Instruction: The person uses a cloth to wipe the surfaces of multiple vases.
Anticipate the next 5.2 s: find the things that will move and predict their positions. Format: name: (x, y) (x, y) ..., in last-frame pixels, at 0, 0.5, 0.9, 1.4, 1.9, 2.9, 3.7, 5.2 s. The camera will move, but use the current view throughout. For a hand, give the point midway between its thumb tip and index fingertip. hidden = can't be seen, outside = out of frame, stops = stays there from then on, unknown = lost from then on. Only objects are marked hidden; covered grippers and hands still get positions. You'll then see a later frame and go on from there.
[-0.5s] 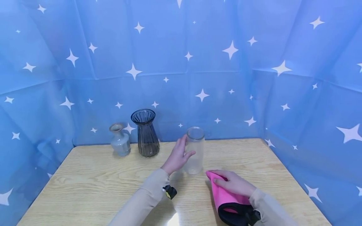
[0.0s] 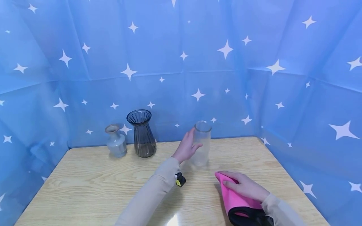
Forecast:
clear frosted glass vase: (201, 144) (211, 137) stops
dark ribbed glass vase: (143, 134) (143, 134) (143, 134) (143, 134) (143, 134) (143, 134) (143, 133) (148, 144)
pink cloth with black trim: (240, 201) (245, 204) (248, 208) (246, 206) (236, 202) (226, 200) (224, 202) (216, 198)
left hand: (203, 135) (213, 129) (214, 127) (212, 133) (196, 146) (160, 152) (144, 134) (151, 143)
right hand: (225, 177) (231, 179) (234, 183) (232, 181) (223, 178) (212, 176) (211, 179) (204, 175)

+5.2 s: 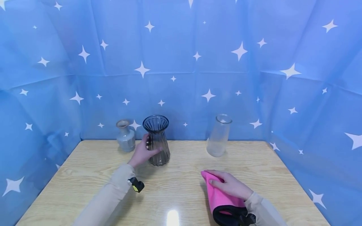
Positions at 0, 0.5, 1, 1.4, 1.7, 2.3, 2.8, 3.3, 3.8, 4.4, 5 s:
dark ribbed glass vase: (158, 141) (163, 149) (171, 158) (179, 162) (182, 164) (183, 163) stops
pink cloth with black trim: (222, 199) (219, 197) (211, 183) (199, 166) (199, 175) (203, 192) (205, 195) (205, 182) (202, 167) (200, 176) (207, 199)
left hand: (160, 141) (166, 150) (175, 159) (180, 162) (184, 162) stops
right hand: (211, 176) (210, 173) (206, 156) (202, 145) (199, 149) (199, 166) (199, 171) (201, 159) (207, 143) (204, 152) (200, 175)

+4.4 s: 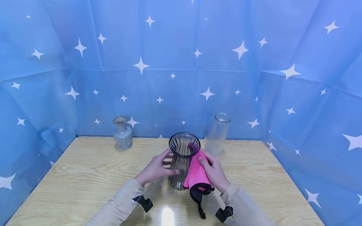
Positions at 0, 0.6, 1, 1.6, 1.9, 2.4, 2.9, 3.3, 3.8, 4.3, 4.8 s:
pink cloth with black trim: (198, 175) (204, 197) (204, 195) (201, 171) (205, 168) (202, 164) (204, 177) (205, 190) (204, 194) (204, 179) (202, 166)
right hand: (203, 151) (198, 174) (200, 170) (205, 148) (210, 145) (206, 141) (199, 153) (197, 165) (197, 171) (198, 155) (204, 142)

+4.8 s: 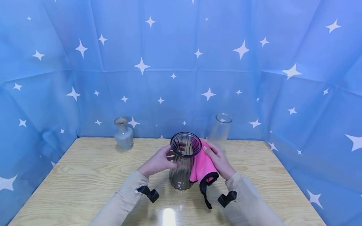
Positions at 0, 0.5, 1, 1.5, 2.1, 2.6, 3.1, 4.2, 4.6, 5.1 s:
pink cloth with black trim: (203, 167) (204, 162) (204, 173) (210, 188) (210, 192) (210, 178) (207, 161) (205, 173) (209, 187) (209, 192)
right hand: (205, 143) (207, 139) (203, 150) (200, 163) (200, 169) (201, 157) (206, 140) (201, 151) (199, 160) (198, 170)

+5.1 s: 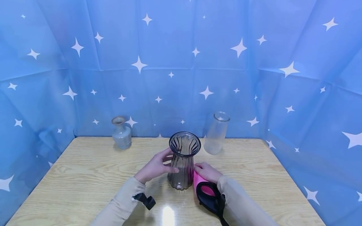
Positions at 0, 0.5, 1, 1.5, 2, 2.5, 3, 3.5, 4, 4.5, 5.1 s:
pink cloth with black trim: (207, 190) (207, 193) (205, 172) (204, 160) (203, 164) (205, 174) (207, 185) (207, 188) (207, 188) (206, 166) (206, 158)
right hand: (196, 168) (200, 169) (200, 148) (206, 135) (203, 139) (199, 153) (196, 159) (197, 165) (198, 166) (202, 144) (204, 134)

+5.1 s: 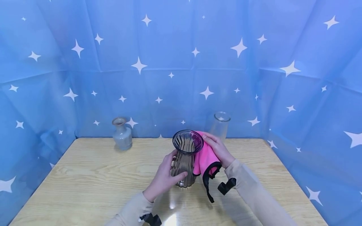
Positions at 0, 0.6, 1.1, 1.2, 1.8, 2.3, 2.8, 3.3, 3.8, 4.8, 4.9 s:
pink cloth with black trim: (206, 158) (204, 165) (208, 180) (209, 183) (207, 189) (206, 180) (203, 165) (203, 157) (200, 162) (204, 184) (204, 185)
right hand: (204, 135) (202, 141) (199, 154) (199, 156) (198, 165) (198, 156) (202, 139) (204, 132) (201, 136) (197, 159) (196, 160)

